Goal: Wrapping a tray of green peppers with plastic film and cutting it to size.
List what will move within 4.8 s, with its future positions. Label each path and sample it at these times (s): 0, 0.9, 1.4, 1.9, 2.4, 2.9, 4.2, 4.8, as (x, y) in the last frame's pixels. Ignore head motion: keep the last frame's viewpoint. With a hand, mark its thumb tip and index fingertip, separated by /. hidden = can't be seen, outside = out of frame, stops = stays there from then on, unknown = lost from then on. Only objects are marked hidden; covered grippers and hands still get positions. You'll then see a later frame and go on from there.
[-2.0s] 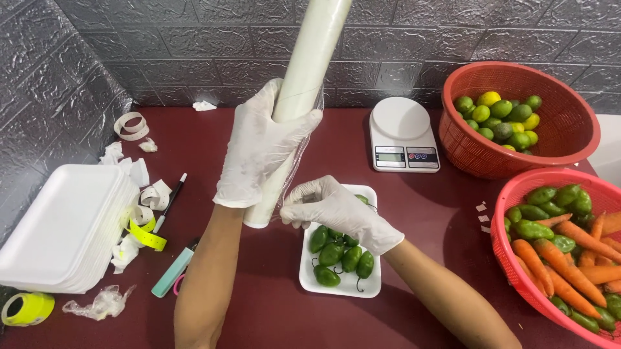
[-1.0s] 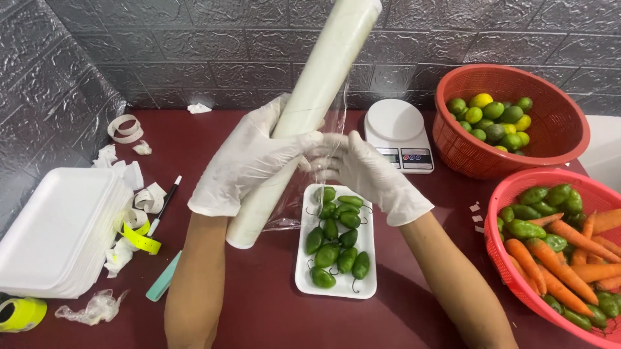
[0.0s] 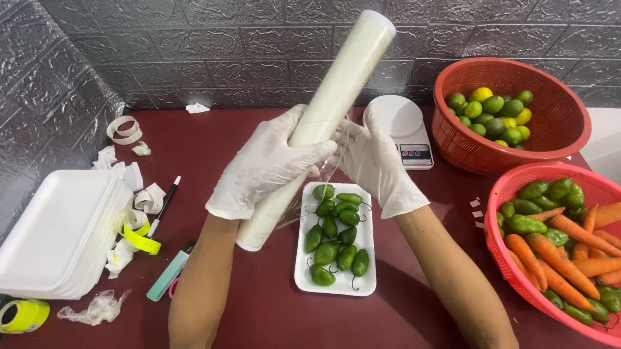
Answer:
roll of clear plastic film: (316, 128) (330, 137) (358, 125) (327, 117) (283, 118) (240, 123) (172, 127) (165, 132)
white tray of green peppers: (336, 238) (336, 238) (336, 238) (336, 238) (336, 238) (336, 238) (336, 238) (366, 236)
left hand: (333, 147)/(331, 130) (346, 155)/(337, 145) (358, 144)/(359, 111) (355, 144)/(334, 105) (306, 120)/(290, 104) (256, 105)/(255, 96) (184, 100)/(181, 86) (169, 98)/(195, 97)
right hand: (374, 108)/(330, 121) (390, 111)/(376, 124) (441, 100)/(423, 111) (459, 79)/(442, 91) (431, 84)/(420, 99) (392, 107)/(385, 113) (319, 186)/(317, 176) (324, 275)/(326, 243)

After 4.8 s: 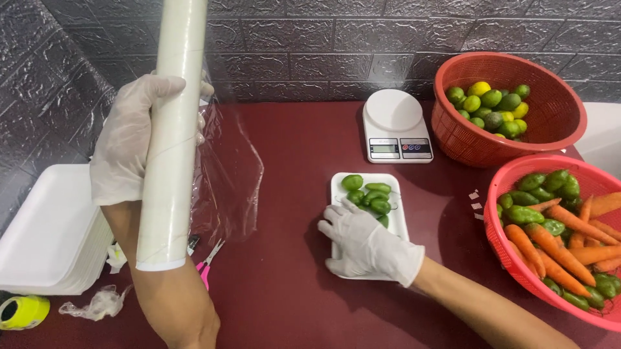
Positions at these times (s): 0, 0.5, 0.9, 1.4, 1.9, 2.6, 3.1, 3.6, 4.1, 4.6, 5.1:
roll of clear plastic film: (175, 118) (201, 120) (232, 125) (326, 149) (322, 145) (264, 217) (251, 230) (259, 235) stops
white tray of green peppers: (369, 226) (437, 221) (447, 219) stops
left hand: (179, 84)/(204, 83) (207, 87)/(228, 91) (241, 94)/(259, 91) (347, 119)/(338, 109) (344, 106)/(344, 109) (271, 195)/(267, 192) (267, 207)/(253, 206) (269, 214)/(241, 189) (336, 171)/(341, 164) (354, 170)/(346, 173) (356, 160)/(349, 162)
right hand: (328, 265)/(329, 233) (402, 257)/(392, 224) (400, 247)/(397, 222) (430, 213)/(430, 176) (466, 178)/(466, 145) (362, 187)/(377, 159) (325, 230)/(354, 182) (333, 226)/(362, 180) (372, 277)/(368, 263) (380, 272)/(383, 276) (399, 280)/(393, 283)

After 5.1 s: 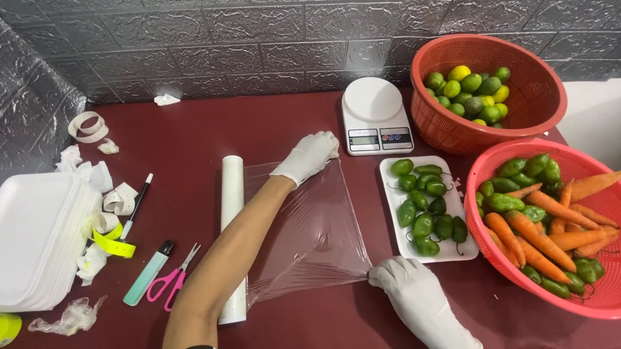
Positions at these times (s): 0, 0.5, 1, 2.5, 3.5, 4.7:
left hand: (336, 152)/(329, 155) (336, 152)/(330, 156) (337, 156)/(330, 156) (311, 147)/(310, 135) (258, 226)/(241, 193) (259, 215)/(252, 178)
right hand: (381, 274)/(375, 277) (371, 284)/(377, 279) (374, 311)/(370, 275) (287, 234)/(302, 194) (284, 215)/(308, 174) (330, 203)/(333, 172)

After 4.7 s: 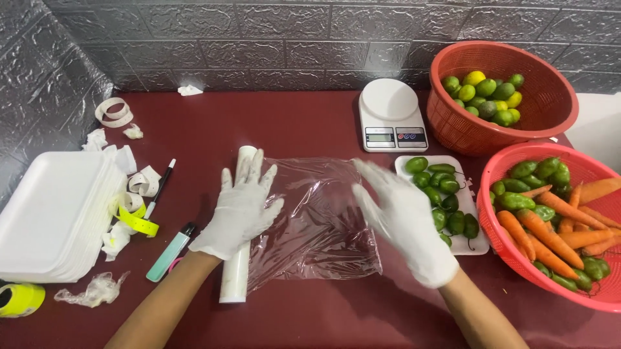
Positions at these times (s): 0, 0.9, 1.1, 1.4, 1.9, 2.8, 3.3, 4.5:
white tray of green peppers: (441, 204) (440, 205) (441, 206) (429, 202) (337, 204) (321, 213) stops
left hand: (281, 202)/(275, 166) (404, 159)/(395, 167) (402, 158)/(400, 166) (387, 152)/(386, 160) (308, 157)/(305, 161) (289, 168)/(295, 168) (294, 168)/(297, 169) (294, 170)/(296, 171)
right hand: (352, 191)/(355, 162) (457, 251)/(460, 244) (458, 251)/(460, 246) (442, 254)/(439, 245) (362, 258)/(346, 253) (334, 264)/(327, 259) (360, 262)/(357, 256) (369, 261)/(356, 260)

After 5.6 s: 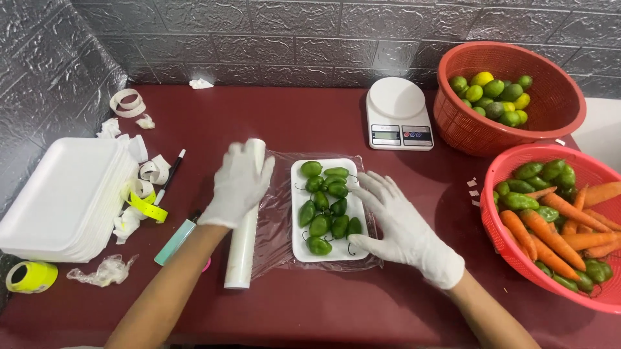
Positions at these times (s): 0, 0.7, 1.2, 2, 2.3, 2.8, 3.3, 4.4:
roll of clear plastic film: (246, 211) (246, 210) (256, 188) (331, 190) (333, 192) (355, 198) (363, 195) (398, 211)
left hand: (274, 161)/(253, 143) (260, 206)/(234, 175) (276, 176)/(253, 145) (344, 184)/(337, 170) (348, 181)/(319, 153) (338, 204)/(343, 191) (340, 210)/(336, 178) (340, 216)/(336, 179)
right hand: (345, 247)/(347, 189) (315, 242)/(302, 187) (314, 241)/(302, 188) (328, 220)/(315, 182) (343, 198)/(333, 170) (332, 194)/(359, 159) (339, 187)/(356, 173) (378, 186)/(403, 156)

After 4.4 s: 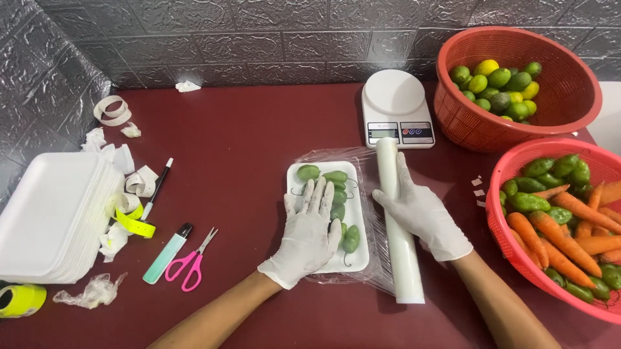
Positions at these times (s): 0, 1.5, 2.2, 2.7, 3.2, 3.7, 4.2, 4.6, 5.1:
left hand: (335, 224)/(330, 185) (306, 161)/(306, 151) (305, 164)/(308, 160) (298, 152)/(313, 157) (359, 150)/(346, 137) (367, 157)/(357, 124) (375, 168)/(362, 135) (357, 152)/(347, 115) (297, 303)/(297, 266)
right hand: (373, 194)/(400, 159) (381, 192)/(394, 159) (381, 192)/(393, 159) (381, 193)/(393, 160) (382, 193)/(394, 159) (382, 193)/(395, 159) (382, 193)/(394, 159) (380, 192)/(396, 159) (358, 283)/(371, 271)

